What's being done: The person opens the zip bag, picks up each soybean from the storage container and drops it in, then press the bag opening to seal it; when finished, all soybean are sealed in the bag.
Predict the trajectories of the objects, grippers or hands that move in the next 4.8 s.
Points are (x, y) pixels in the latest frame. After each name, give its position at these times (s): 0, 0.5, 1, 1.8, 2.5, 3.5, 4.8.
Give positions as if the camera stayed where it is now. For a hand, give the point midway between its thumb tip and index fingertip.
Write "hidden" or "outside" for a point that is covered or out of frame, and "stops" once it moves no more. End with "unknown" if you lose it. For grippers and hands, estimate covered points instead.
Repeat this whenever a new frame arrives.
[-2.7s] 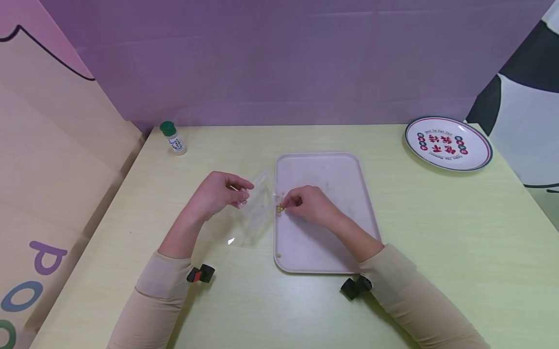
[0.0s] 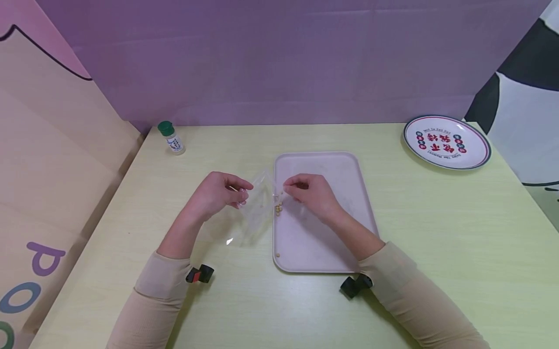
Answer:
soybean: (284, 186) (281, 185) (276, 192) (274, 194) hidden hidden hidden
right hand: (296, 187) (293, 187) (287, 192) (287, 195) (295, 190) (292, 208) (293, 210)

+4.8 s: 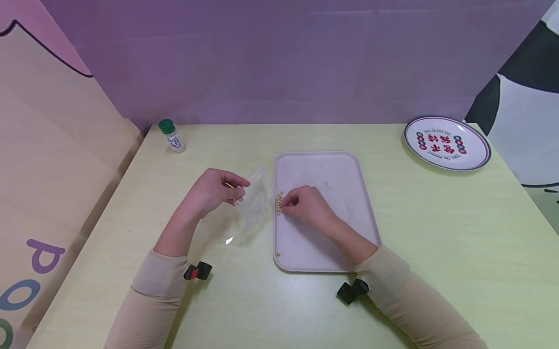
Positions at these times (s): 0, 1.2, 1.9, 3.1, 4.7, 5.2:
soybean: (280, 207) (282, 199) (281, 188) (275, 195) hidden hidden
right hand: (294, 209) (295, 199) (292, 190) (287, 196) (289, 211) (290, 214)

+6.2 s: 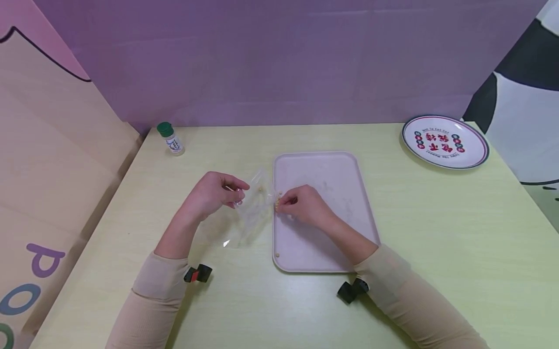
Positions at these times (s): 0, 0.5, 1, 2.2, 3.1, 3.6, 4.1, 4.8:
soybean: (278, 207) (281, 196) (280, 189) (273, 197) hidden hidden hidden hidden
right hand: (290, 208) (294, 197) (292, 190) (285, 198) (292, 196) (290, 206) (289, 210) (289, 216)

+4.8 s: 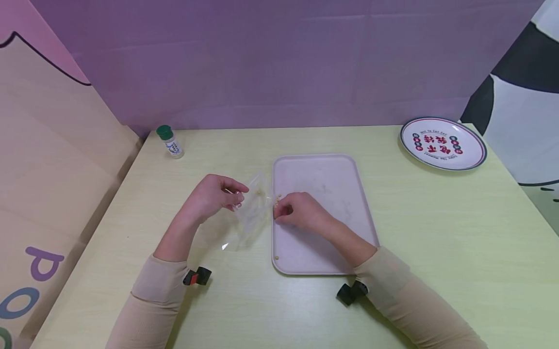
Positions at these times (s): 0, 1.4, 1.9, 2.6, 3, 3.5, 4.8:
soybean: (275, 219) (279, 194) (274, 193) (271, 201) (271, 201) hidden hidden
right hand: (288, 218) (292, 195) (286, 193) (283, 201) (283, 202) (288, 194) (293, 207)

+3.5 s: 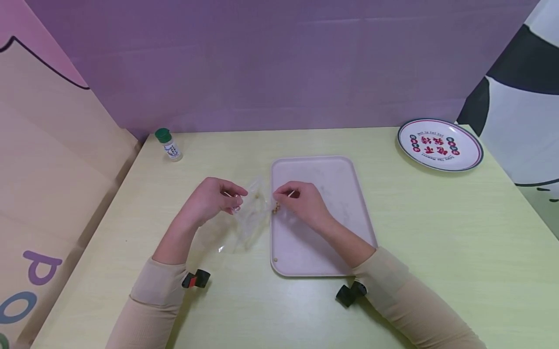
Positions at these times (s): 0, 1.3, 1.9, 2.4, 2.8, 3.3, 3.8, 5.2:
soybean: hidden hidden hidden hidden (273, 217) (275, 212) (277, 203) (270, 202)
right hand: (286, 196) (291, 209) (288, 214) (286, 216) (286, 218) (287, 214) (290, 202) (282, 202)

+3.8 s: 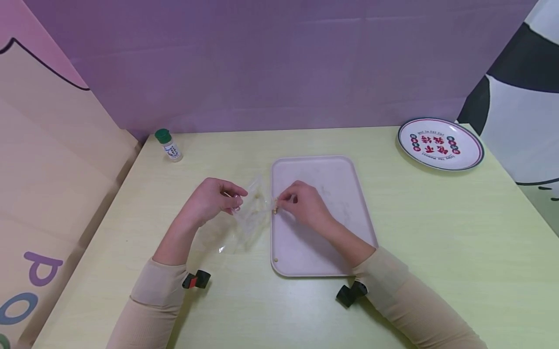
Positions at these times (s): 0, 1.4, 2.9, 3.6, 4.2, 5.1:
right hand: (290, 202) (282, 202) (290, 195) (287, 211) (287, 212) (286, 218)

